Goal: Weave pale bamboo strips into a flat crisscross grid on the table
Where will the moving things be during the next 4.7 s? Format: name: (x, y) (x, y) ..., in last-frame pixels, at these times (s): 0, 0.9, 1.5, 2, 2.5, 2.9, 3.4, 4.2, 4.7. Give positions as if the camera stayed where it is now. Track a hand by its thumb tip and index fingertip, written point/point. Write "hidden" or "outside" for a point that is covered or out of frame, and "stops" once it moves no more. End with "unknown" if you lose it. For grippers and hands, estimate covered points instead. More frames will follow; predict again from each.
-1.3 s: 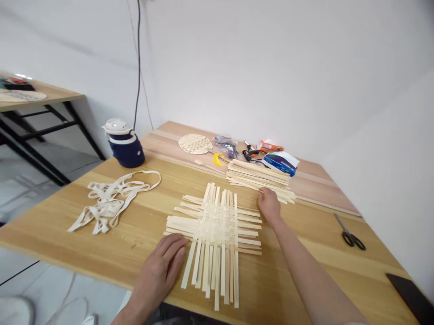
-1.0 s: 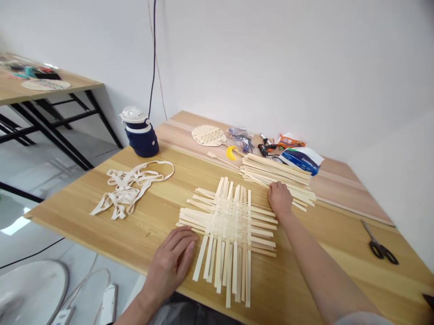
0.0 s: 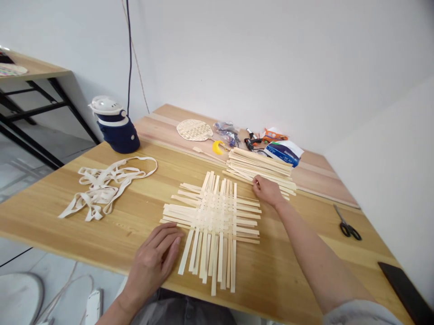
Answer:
single pale bamboo strip: (256, 183) (269, 212) (268, 213) (270, 214) (261, 216) (266, 223) (270, 219) (271, 225) (271, 225)
right hand: (256, 184)/(254, 183) (267, 213)/(268, 210) (266, 214)/(267, 210) (267, 213)/(267, 211) (262, 224)/(261, 226) (262, 223)/(258, 222) (270, 219)/(267, 213) (223, 199)/(218, 194) (223, 198)/(218, 193)

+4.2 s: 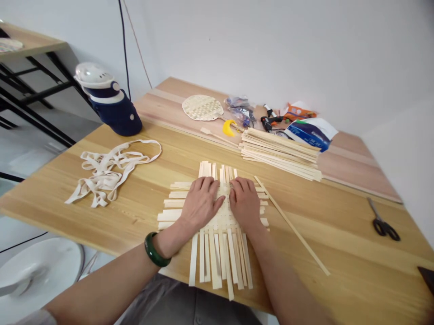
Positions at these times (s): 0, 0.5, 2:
left hand: (222, 196)/(219, 184) (224, 195)/(219, 184) (214, 193)/(209, 184)

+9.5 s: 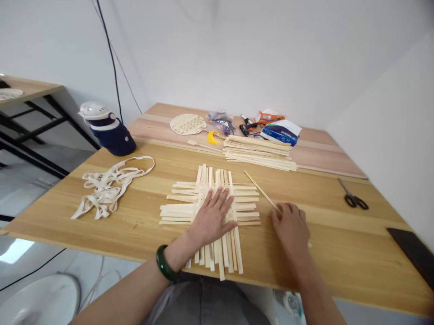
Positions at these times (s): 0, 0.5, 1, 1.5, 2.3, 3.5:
left hand: (237, 222)/(233, 197) (234, 224)/(230, 202) (228, 207)/(223, 188) (228, 207)/(224, 190) (228, 208)/(224, 188) (226, 257)/(233, 235)
right hand: (277, 209)/(279, 206) (265, 197)/(263, 192) (233, 194)/(229, 188) (234, 194)/(229, 190) (279, 208)/(281, 210) (277, 214)/(279, 211)

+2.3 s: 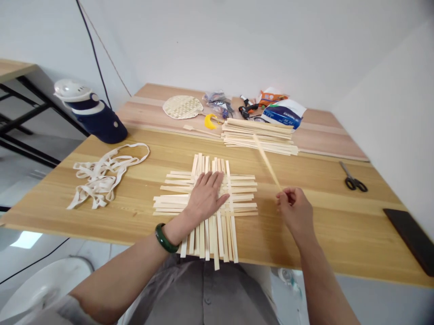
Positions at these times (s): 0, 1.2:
single pale bamboo strip: (279, 187) (280, 198)
left hand: (228, 195)/(224, 174) (226, 241)/(233, 221)

